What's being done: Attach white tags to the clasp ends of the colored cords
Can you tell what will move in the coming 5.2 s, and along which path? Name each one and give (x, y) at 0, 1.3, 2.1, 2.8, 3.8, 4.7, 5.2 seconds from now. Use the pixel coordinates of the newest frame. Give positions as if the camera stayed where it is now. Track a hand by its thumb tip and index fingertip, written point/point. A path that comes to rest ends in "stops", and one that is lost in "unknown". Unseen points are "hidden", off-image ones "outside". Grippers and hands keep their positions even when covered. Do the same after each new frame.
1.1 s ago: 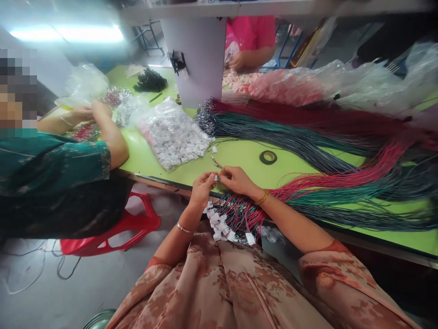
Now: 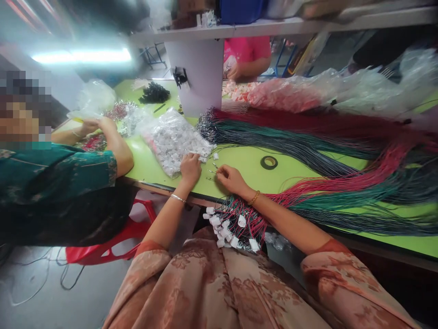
left hand: (200, 161)/(202, 159) (215, 184)/(212, 178) (212, 179)/(208, 179) (212, 177)/(210, 177) (214, 179)/(213, 180) (215, 176)/(214, 177) (219, 178)/(217, 179)
right hand: (218, 176)/(217, 176) (217, 183)/(219, 186) (227, 172)/(226, 174) (223, 179)/(226, 183) (219, 167)/(219, 170) (224, 177)/(227, 181) (221, 179)/(225, 184)

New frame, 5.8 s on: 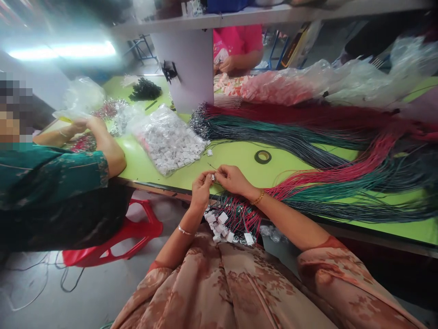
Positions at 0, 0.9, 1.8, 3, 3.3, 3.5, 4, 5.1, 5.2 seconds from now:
black tape roll: (263, 157) (262, 155) (219, 185) (220, 185) (222, 179) (220, 175) (218, 167) (225, 193) (225, 194)
small white tag: (212, 176) (203, 184) (205, 182) hidden hidden hidden hidden hidden hidden
left hand: (212, 173)/(213, 173) (214, 182)/(209, 184) (216, 178)/(212, 183) (217, 178)/(212, 183) (219, 175)/(213, 182) (217, 178)/(214, 184) (214, 179)/(212, 183) (217, 183)/(212, 191) (217, 183)/(213, 191)
right hand: (216, 174)/(220, 179) (260, 159)/(265, 159) (221, 192)/(225, 193) (223, 193)/(224, 192) (225, 191)/(224, 186) (229, 173)/(230, 173) (215, 168)/(223, 159) (220, 188)/(218, 189) (219, 188)/(221, 191)

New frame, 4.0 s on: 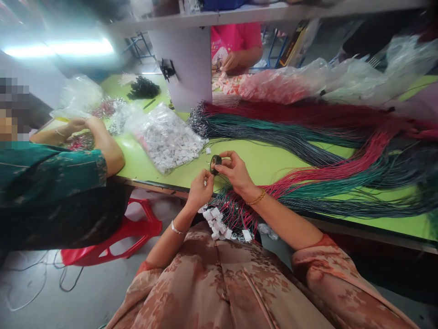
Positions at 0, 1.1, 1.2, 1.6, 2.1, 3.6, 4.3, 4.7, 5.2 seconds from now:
black tape roll: (216, 164) (223, 191) (223, 192) (220, 194) (243, 153) (249, 157) stops
small white tag: hidden hidden hidden hidden hidden hidden (202, 170) (204, 175) (203, 182)
left hand: (212, 177)/(210, 182) (215, 181)/(211, 189) (215, 181)/(211, 189) (217, 181)/(213, 190) (216, 185)/(213, 193) (193, 160)/(196, 158) (202, 167)/(204, 167) (206, 170)/(206, 170) (205, 177)/(204, 179)
right hand: (213, 166)/(221, 157) (218, 186)/(217, 187) (217, 186)/(219, 189) (220, 193)/(224, 195) (239, 152)/(241, 148) (208, 169)/(211, 171) (209, 174)/(212, 177) (208, 178)/(211, 182) (219, 168)/(219, 170)

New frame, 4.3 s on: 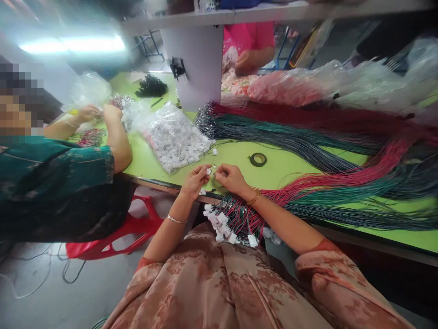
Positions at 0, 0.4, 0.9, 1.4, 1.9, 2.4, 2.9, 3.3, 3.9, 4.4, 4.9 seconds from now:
small white tag: (209, 171) (211, 176) (209, 183) (211, 175) (213, 176) (213, 182) (210, 180) (211, 177) (212, 179) (214, 179) hidden
left hand: (210, 167)/(211, 167) (213, 171)/(212, 171) (211, 178)/(210, 179) (211, 172)/(211, 171) (213, 173)/(213, 172) (215, 178)/(215, 178) (210, 176)/(208, 177) (211, 173)/(212, 174) (213, 175)/(215, 175) (215, 176)/(216, 177) (234, 201)/(225, 185)
right hand: (216, 175)/(219, 178) (215, 179)/(217, 183) (225, 169)/(225, 171) (220, 172)/(221, 174) (219, 176)/(221, 179) (217, 179)/(219, 183) (216, 167)/(217, 169) (220, 176)/(223, 180) (219, 178)/(223, 182) (217, 179)/(219, 182) (265, 227)/(248, 190)

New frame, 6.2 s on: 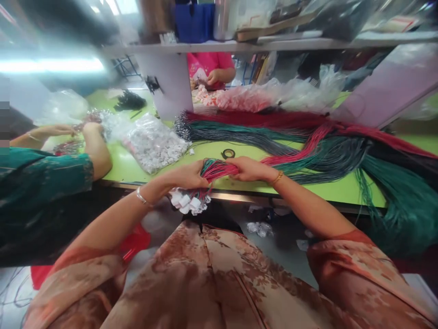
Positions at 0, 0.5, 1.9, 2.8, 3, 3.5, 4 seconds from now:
black tape roll: (229, 154) (229, 154) (230, 159) (228, 175) (230, 175) (226, 167) (222, 159)
bundle of colored cords with white tags: (275, 167) (272, 160) (278, 160) (272, 160) (272, 161) (273, 160) (269, 160)
left hand: (206, 184)/(215, 176) (191, 179)/(198, 158) (224, 164)/(224, 161) (228, 170)/(224, 164) (227, 171)/(224, 167) (227, 170)/(223, 166) (221, 163)/(221, 169)
right hand: (231, 176)/(223, 166) (242, 169)/(239, 168) (229, 150)/(233, 157) (227, 177)/(228, 180) (227, 176)/(232, 179) (218, 166)/(218, 167) (217, 151)/(223, 147)

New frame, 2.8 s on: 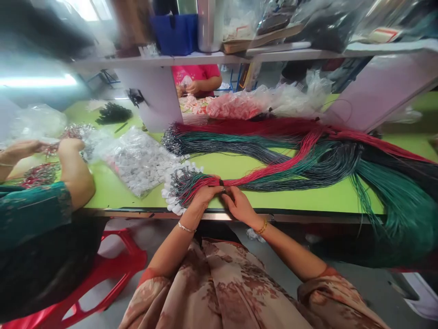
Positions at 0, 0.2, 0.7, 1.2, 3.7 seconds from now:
black tape roll: (225, 193) (226, 194) (221, 185) (216, 176) (222, 152)
left hand: (224, 188)/(219, 180) (223, 189)/(220, 184) (223, 189)/(218, 183) (217, 181)/(217, 186) (209, 178)/(207, 175)
right hand: (223, 195)/(225, 197) (224, 195)/(230, 196) (214, 182)/(213, 184) (211, 168)/(217, 162) (218, 159)/(219, 148)

